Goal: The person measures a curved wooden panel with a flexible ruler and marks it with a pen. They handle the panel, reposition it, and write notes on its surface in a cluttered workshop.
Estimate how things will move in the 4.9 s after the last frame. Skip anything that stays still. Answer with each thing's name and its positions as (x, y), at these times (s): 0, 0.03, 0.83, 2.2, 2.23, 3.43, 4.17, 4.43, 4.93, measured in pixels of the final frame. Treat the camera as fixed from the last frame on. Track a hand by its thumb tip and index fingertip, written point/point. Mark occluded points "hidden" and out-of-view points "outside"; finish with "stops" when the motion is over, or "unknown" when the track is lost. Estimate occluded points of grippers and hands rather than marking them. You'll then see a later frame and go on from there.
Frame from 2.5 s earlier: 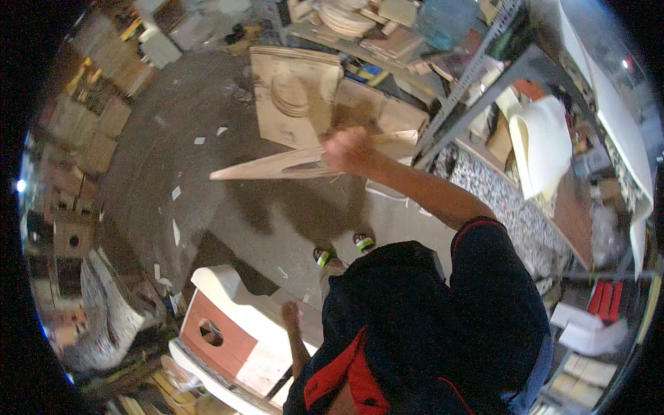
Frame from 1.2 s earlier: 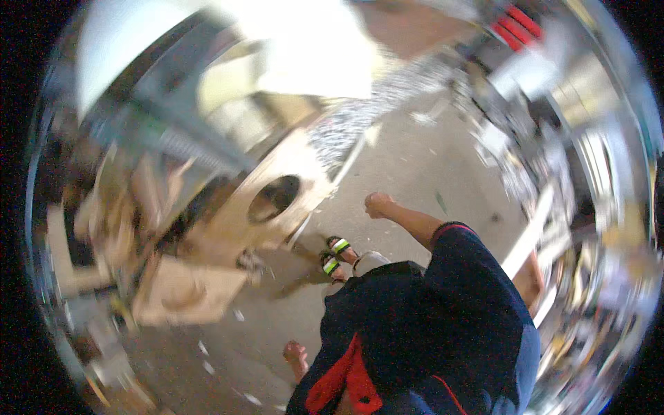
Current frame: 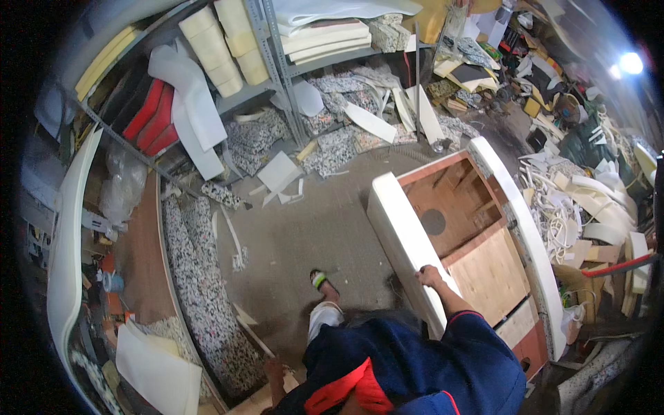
blue and silver marker pen: hidden hidden hidden hidden hidden hidden (402, 23) (433, 51) (393, 81)
blue pen cap: hidden hidden hidden hidden hidden hidden (400, 20) (423, 50) (396, 90)
left hand: (280, 357)/(281, 358) (279, 354)/(279, 355) (236, 182)/(236, 190) (382, 72)/(378, 76) (386, 71)/(382, 74) (391, 42)/(388, 43) (407, 30)/(405, 30) (434, 51)/(436, 54) (396, 86)/(396, 87)
right hand: (416, 276)/(422, 277) (413, 273)/(419, 274) (404, 212)/(407, 222) (469, 167)/(467, 173) (471, 168)/(469, 174) (526, 152)/(526, 154) (505, 96)/(505, 98) (451, 60)/(442, 54) (388, 70)/(388, 73)

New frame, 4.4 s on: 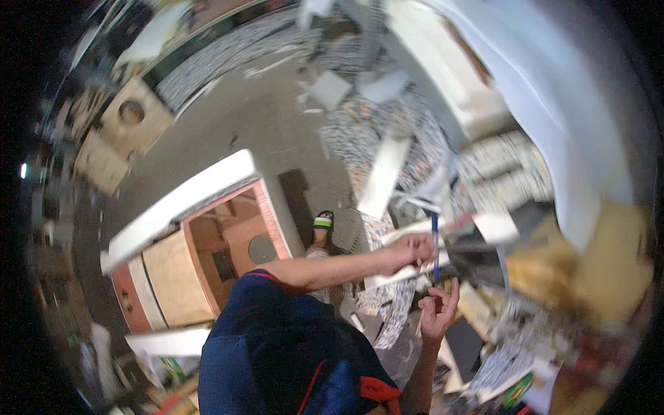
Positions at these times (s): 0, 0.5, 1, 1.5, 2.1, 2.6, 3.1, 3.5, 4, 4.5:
blue and silver marker pen: (435, 247) (307, 132) (263, 67) (222, 32) (167, 38) (143, 77) (119, 94) (122, 93) (127, 90) (131, 95)
blue pen cap: (435, 221) (285, 135) (256, 85) (218, 47) (122, 141) (125, 164) hidden hidden hidden (106, 133)
left hand: (436, 251)/(430, 255) (289, 134)/(294, 138) (255, 84)/(262, 96) (216, 45)/(225, 53) (123, 135)/(127, 141) (124, 159)/(128, 166) (127, 184)/(134, 185) (108, 192)/(112, 195) (112, 163)/(115, 165) (107, 131)/(107, 134)
right hand: (429, 299)/(453, 282) (332, 124)/(328, 125) (258, 68)/(259, 72) (219, 33)/(220, 37) (163, 44)/(165, 46) (141, 84)/(144, 83) (117, 98)/(119, 98) (120, 97)/(123, 96) (125, 93)/(126, 93) (128, 99)/(131, 98)

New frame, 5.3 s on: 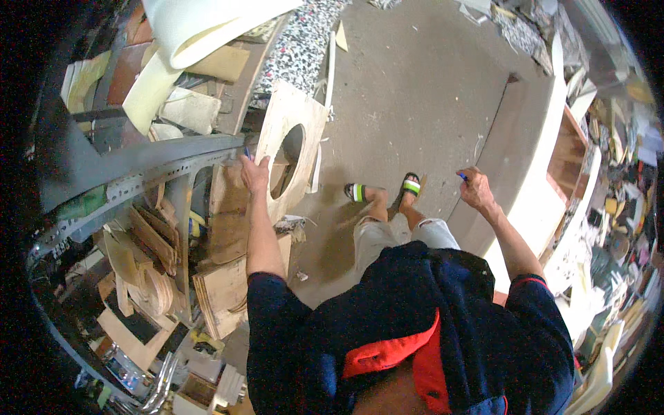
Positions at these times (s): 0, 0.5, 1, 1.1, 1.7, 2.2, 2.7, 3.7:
plywood panel with round hole: (289, 154) (275, 168) (241, 158) (268, 156) (293, 168) (281, 149) (261, 153) (253, 153)
blue and silver marker pen: (462, 175) (446, 168) (454, 63) (468, 47) (279, 170) (269, 142) (241, 129) (260, 142)
blue pen cap: (247, 153) (195, 222) hidden hidden hidden (249, 193) (212, 188) (200, 191)
left hand: (266, 160)/(248, 160) (230, 208)/(202, 218) (217, 354)/(200, 364) (237, 322)/(225, 327) (276, 265)/(269, 273) (263, 190)/(251, 197) (227, 178)/(211, 190) (214, 175)/(200, 192)
right hand: (463, 183)/(459, 174) (434, 173)/(441, 173) (439, 67)/(431, 69) (447, 60)/(441, 55) (285, 175)/(284, 159) (273, 147)/(267, 138) (238, 135)/(236, 128) (256, 145)/(251, 142)

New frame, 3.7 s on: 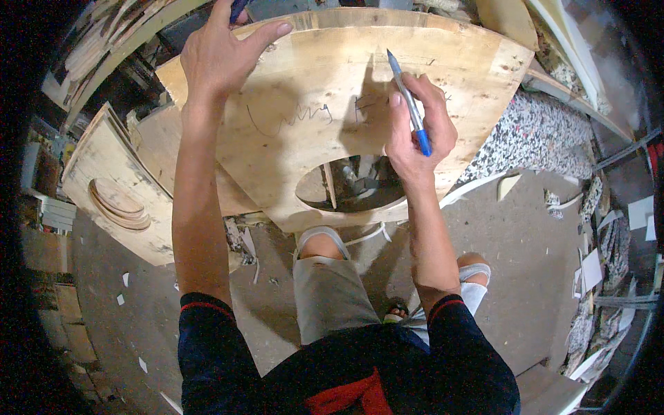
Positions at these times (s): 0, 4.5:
plywood panel with round hole: (342, 122) (343, 143)
blue and silver marker pen: (409, 103) (442, 167)
left hand: (282, 28)/(234, 19) (243, 23)/(212, 9)
right hand: (395, 96)/(406, 78) (434, 159)/(441, 150)

